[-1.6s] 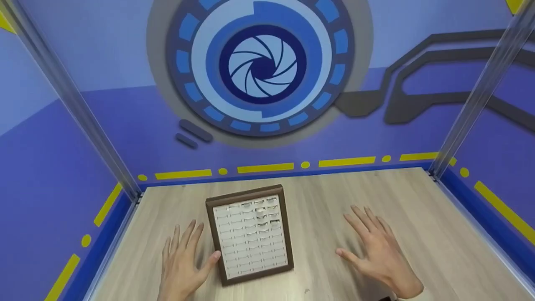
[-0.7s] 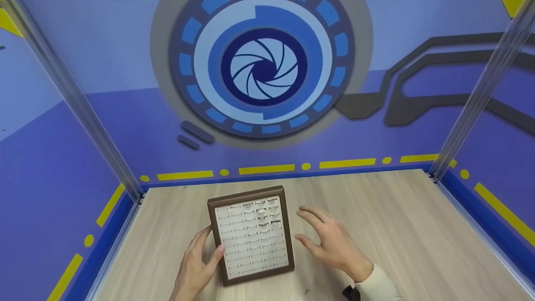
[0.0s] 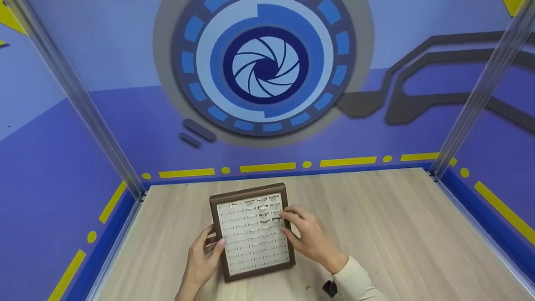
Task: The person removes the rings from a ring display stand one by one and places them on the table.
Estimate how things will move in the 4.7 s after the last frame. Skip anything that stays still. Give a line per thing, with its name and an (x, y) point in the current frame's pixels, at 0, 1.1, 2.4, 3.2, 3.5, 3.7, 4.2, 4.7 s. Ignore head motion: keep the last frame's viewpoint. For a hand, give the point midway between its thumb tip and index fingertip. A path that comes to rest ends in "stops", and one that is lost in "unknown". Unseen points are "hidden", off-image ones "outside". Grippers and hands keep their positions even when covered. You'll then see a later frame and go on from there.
dark metal ring: (277, 218) (275, 219) (288, 221) (302, 228) (305, 230) (307, 233) (311, 237) (312, 241)
right hand: (283, 223) (279, 222) (293, 226) (305, 234) (309, 236) (310, 239) (314, 242) (315, 245)

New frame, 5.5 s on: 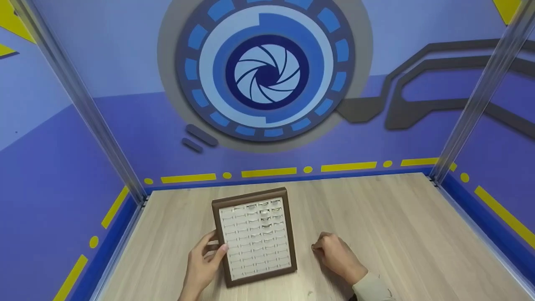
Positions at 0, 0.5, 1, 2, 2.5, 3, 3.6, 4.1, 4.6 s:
right hand: (317, 251) (318, 241) (309, 228) (288, 221) (281, 221) stops

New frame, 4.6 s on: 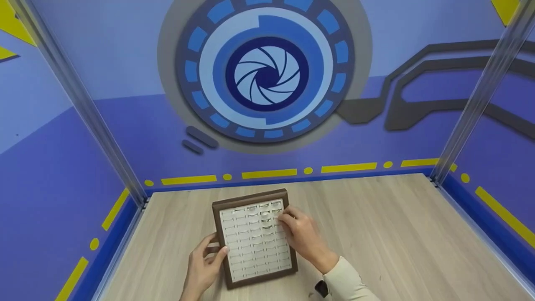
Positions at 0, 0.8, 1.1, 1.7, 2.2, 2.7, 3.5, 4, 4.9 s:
thin silver ring: (278, 218) (284, 223) (288, 224) (298, 227) (307, 229) (316, 234) (322, 242) (323, 246) (323, 249)
right hand: (282, 223) (289, 226) (293, 227) (302, 231) (312, 234) (319, 240) (325, 246) (327, 248) (326, 251)

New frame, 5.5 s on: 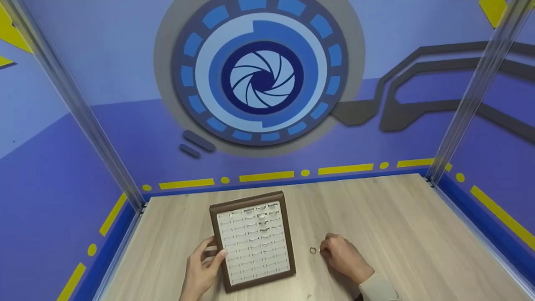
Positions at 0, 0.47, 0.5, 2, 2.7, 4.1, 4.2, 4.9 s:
right hand: (325, 254) (323, 250) (323, 250) (289, 223) (279, 215) (281, 217) stops

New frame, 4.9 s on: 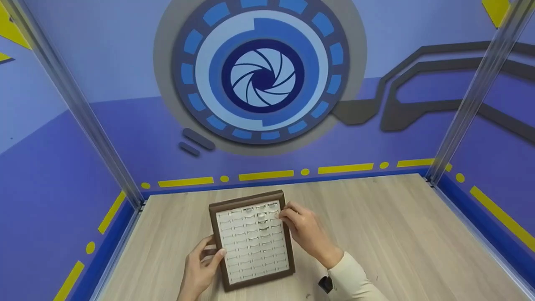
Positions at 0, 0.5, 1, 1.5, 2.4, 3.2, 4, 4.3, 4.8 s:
thin gold ring: (278, 215) (285, 221) (297, 227) (307, 232) (320, 239) (327, 247) stops
right hand: (284, 219) (292, 226) (303, 233) (312, 238) (325, 246) (332, 252) stops

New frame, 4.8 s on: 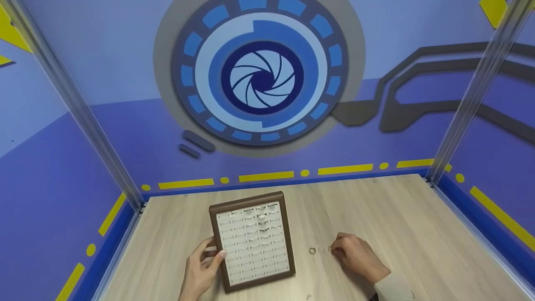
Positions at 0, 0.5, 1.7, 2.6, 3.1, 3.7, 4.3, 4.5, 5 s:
right hand: (334, 253) (332, 250) (300, 223) (276, 211) (275, 209) (276, 210) (277, 210) (277, 211) (284, 215)

